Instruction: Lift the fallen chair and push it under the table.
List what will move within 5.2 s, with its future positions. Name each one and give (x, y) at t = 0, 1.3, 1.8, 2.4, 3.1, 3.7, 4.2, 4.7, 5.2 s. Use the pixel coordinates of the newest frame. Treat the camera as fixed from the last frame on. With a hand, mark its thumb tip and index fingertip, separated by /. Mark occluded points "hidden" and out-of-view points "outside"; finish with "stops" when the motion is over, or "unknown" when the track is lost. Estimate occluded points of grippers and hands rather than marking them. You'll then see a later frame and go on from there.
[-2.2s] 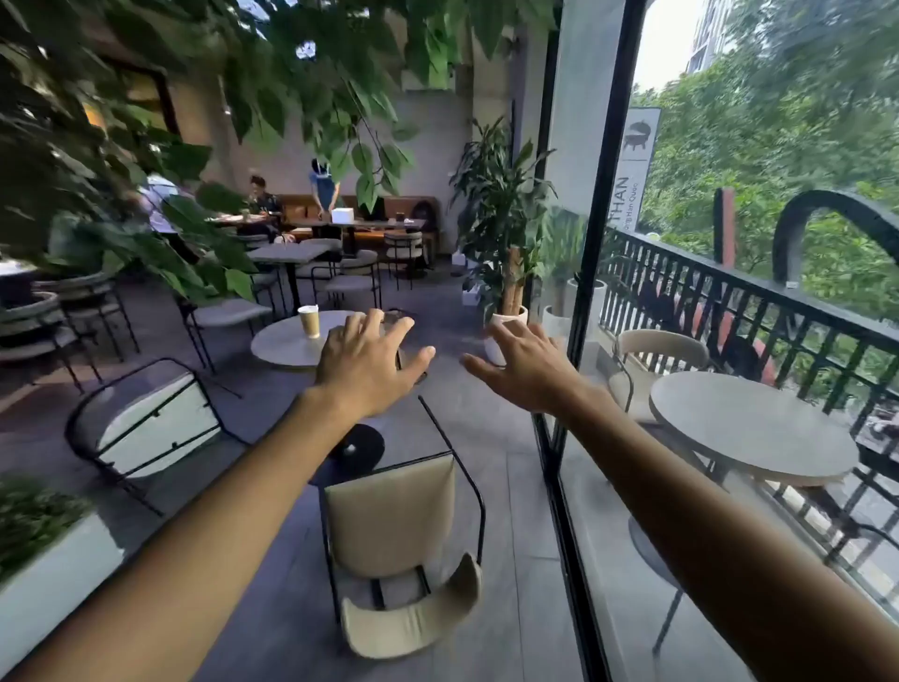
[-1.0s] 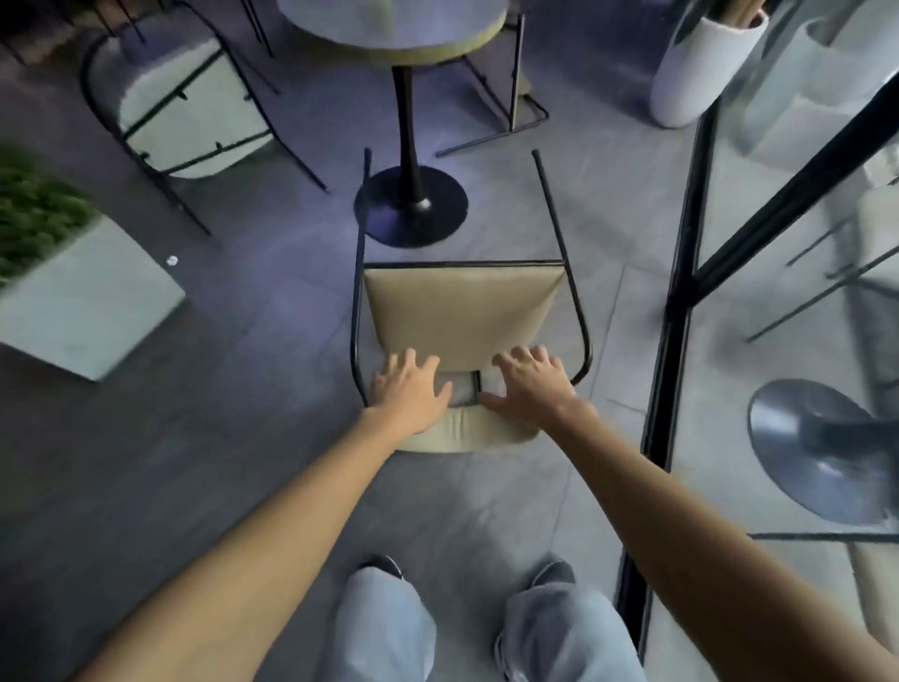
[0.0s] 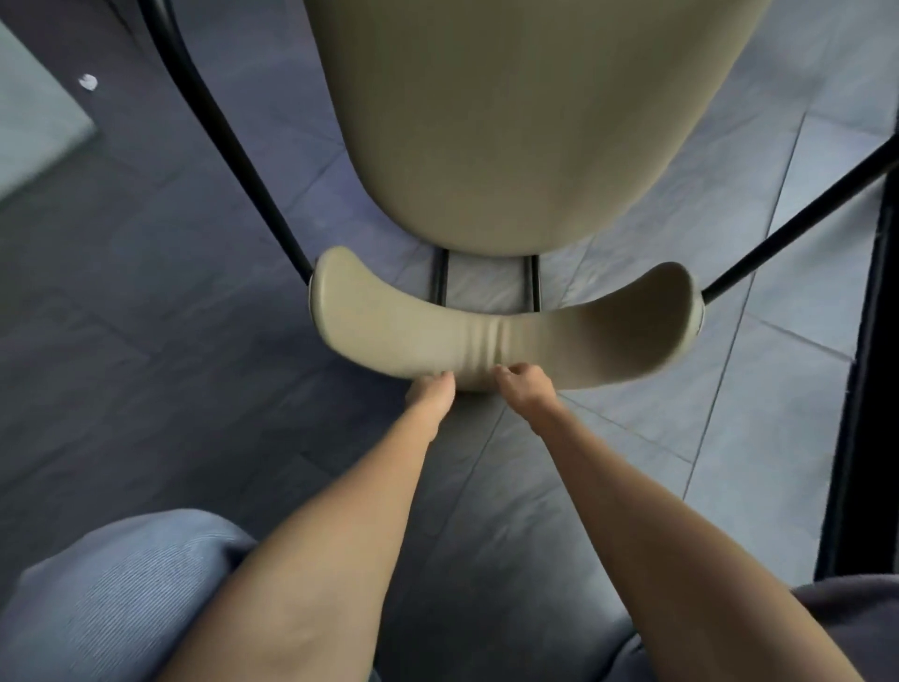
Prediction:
beige chair with black metal frame: (506, 169) (507, 185) (519, 147) outside outside outside outside outside outside
left hand: (448, 374)/(448, 390) (438, 354)/(425, 377) (407, 323)/(383, 352) outside/(231, 45) outside outside outside outside outside
right hand: (497, 367)/(502, 386) (514, 364)/(528, 384) (537, 348)/(564, 378) outside/(836, 58) outside outside unknown

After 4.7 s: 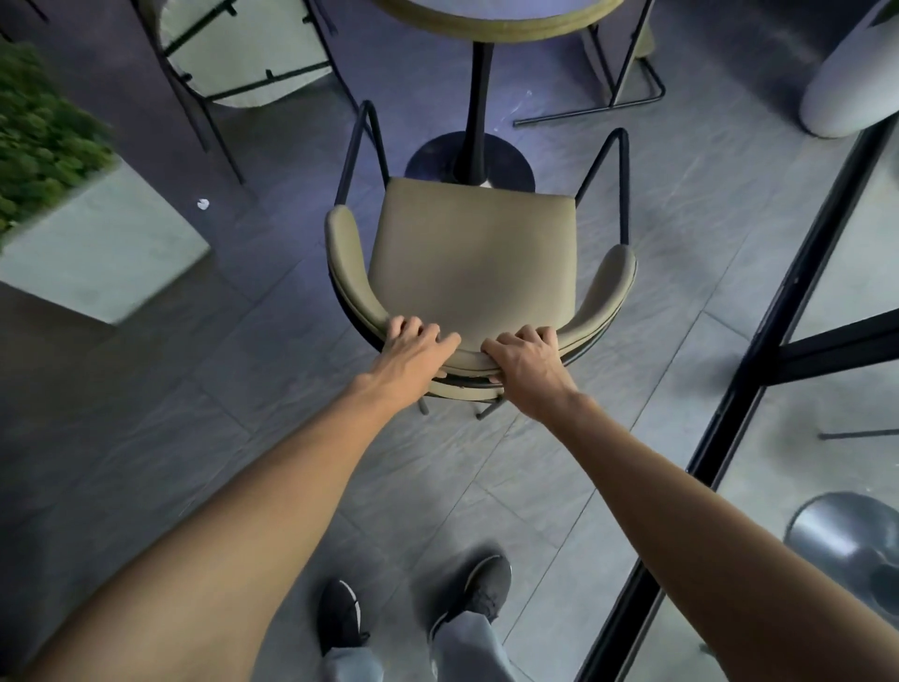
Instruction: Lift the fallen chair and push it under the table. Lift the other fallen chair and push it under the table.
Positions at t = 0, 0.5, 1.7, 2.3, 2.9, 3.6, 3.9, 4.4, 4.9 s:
beige chair with black metal frame: (475, 270) (475, 231) (476, 189) (469, 178) (447, 193) (447, 193) (447, 193) (447, 193) hidden
left hand: (438, 358)/(444, 345) (438, 288)/(444, 275) (444, 214)/(446, 202) (495, 161)/(489, 154) outside outside outside outside outside
right hand: (499, 366)/(491, 356) (495, 292)/(486, 288) (490, 217)/(484, 206) (497, 193)/(494, 168) (787, 10)/outside outside outside outside outside

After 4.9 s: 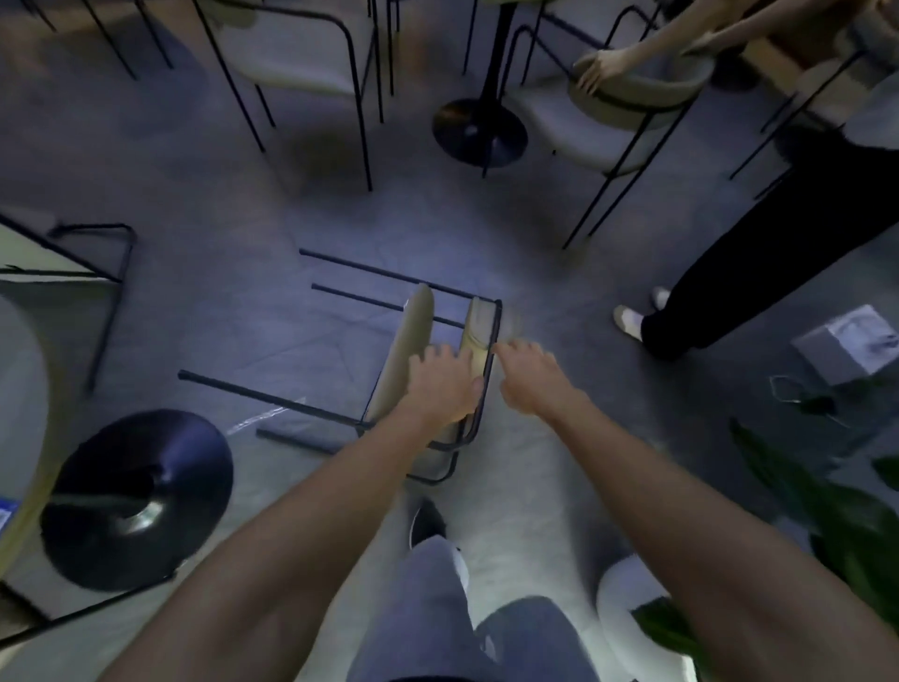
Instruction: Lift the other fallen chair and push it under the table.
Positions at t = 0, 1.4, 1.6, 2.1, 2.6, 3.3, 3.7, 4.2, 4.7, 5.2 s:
beige chair with black metal frame: (410, 359) (400, 367) (400, 376) (375, 380) (322, 352) (285, 291) (267, 264) (227, 230) (219, 217) (212, 187)
left hand: (479, 377)/(462, 358) (485, 345)/(483, 315) (485, 349)/(484, 320) (456, 361)/(463, 323) (380, 306)/(393, 277) (261, 212)/(250, 183) (233, 171)/(211, 156) (168, 127)/(153, 125) (154, 132)/(141, 125) (152, 101)/(130, 109)
right hand: (506, 376)/(500, 351) (508, 341)/(491, 317) (510, 350)/(492, 324) (489, 367)/(472, 333) (417, 305)/(409, 288) (267, 193)/(267, 191) (238, 161)/(226, 151) (203, 145)/(172, 117) (195, 137)/(157, 107) (185, 107)/(137, 91)

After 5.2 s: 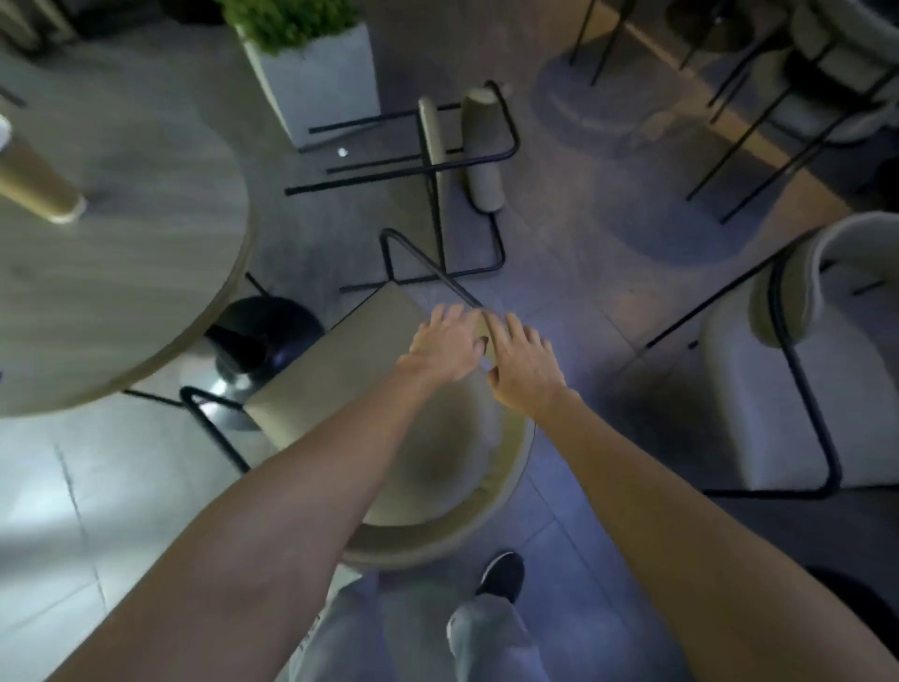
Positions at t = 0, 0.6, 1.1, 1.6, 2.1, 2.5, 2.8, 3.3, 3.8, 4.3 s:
beige chair with black metal frame: (400, 429) (378, 466) (406, 454) (405, 453) (372, 502) (331, 538) (315, 571) (261, 640) (203, 606) (171, 545)
left hand: (482, 339)/(475, 314) (430, 510)/(410, 482) (467, 557)/(436, 532) (478, 535)/(443, 538) (454, 594)/(422, 606) (405, 658)/(372, 661) outside outside outside outside
right hand: (494, 372)/(491, 319) (475, 494)/(438, 442) (518, 508)/(490, 489) (514, 476)/(488, 484) (493, 538)/(470, 539) (457, 592)/(434, 594) (440, 660)/(416, 658) outside outside (216, 677)/(220, 651)

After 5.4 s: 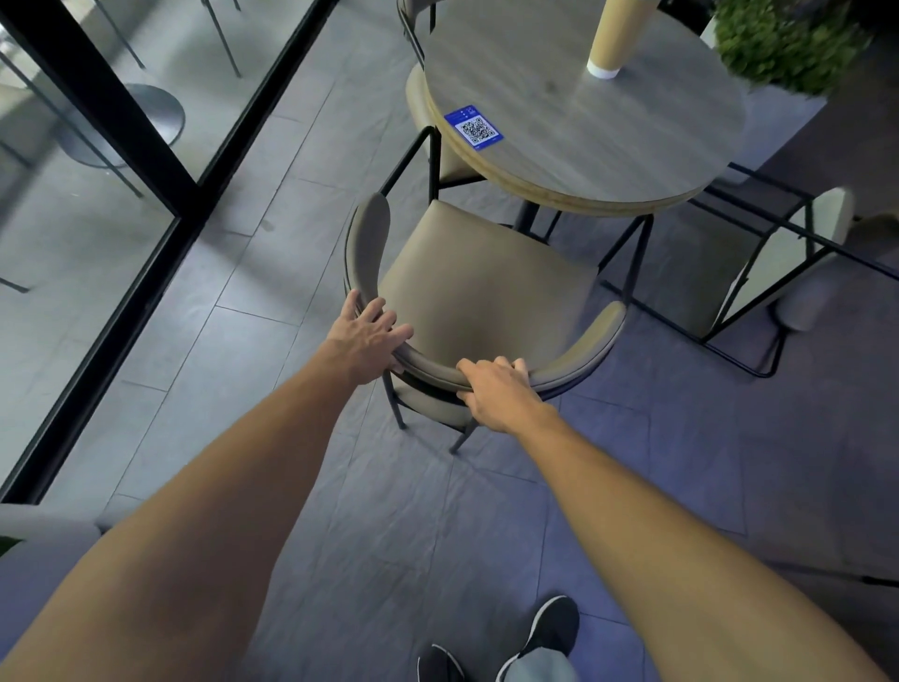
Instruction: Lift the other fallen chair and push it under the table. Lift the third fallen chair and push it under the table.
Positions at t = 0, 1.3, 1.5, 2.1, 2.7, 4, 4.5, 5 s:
beige chair with black metal frame: (485, 295) (483, 287) (481, 286) (454, 293) stops
left hand: (403, 362)/(408, 329) (395, 348)/(394, 313) (434, 383)/(423, 346) (781, 347)/(750, 318) outside outside outside outside
right hand: (459, 385)/(465, 375) (448, 370)/(454, 362) (448, 377)/(457, 362) (783, 320)/(785, 282) outside outside outside outside

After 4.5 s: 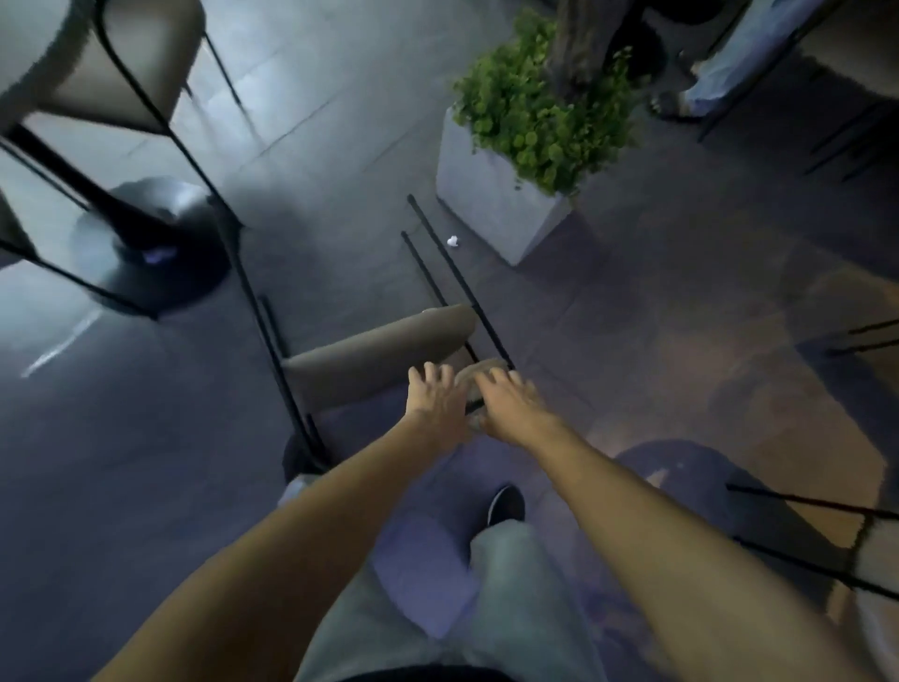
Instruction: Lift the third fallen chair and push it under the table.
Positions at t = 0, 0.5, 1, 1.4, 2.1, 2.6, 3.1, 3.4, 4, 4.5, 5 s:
beige chair with black metal frame: (379, 363) (379, 363) (378, 357) (378, 360) (384, 395) (362, 395) (364, 351) (366, 321) (371, 272) (372, 249) (372, 246)
left hand: (470, 418)/(459, 376) (479, 429)/(465, 389) (471, 406)/(473, 377) (462, 413)/(464, 387) (480, 443)/(483, 411) (462, 415)/(466, 391) (445, 297)/(447, 276) (430, 228)/(421, 198) (401, 131)/(388, 105) (390, 105)/(372, 64) (404, 79)/(373, 53)
right hand: (474, 416)/(478, 378) (487, 433)/(472, 387) (491, 411)/(484, 379) (490, 422)/(483, 390) (508, 455)/(500, 426) (490, 435)/(484, 402) (460, 303)/(461, 287) (432, 219)/(431, 204) (409, 115)/(400, 91) (411, 103)/(388, 49) (411, 109)/(387, 48)

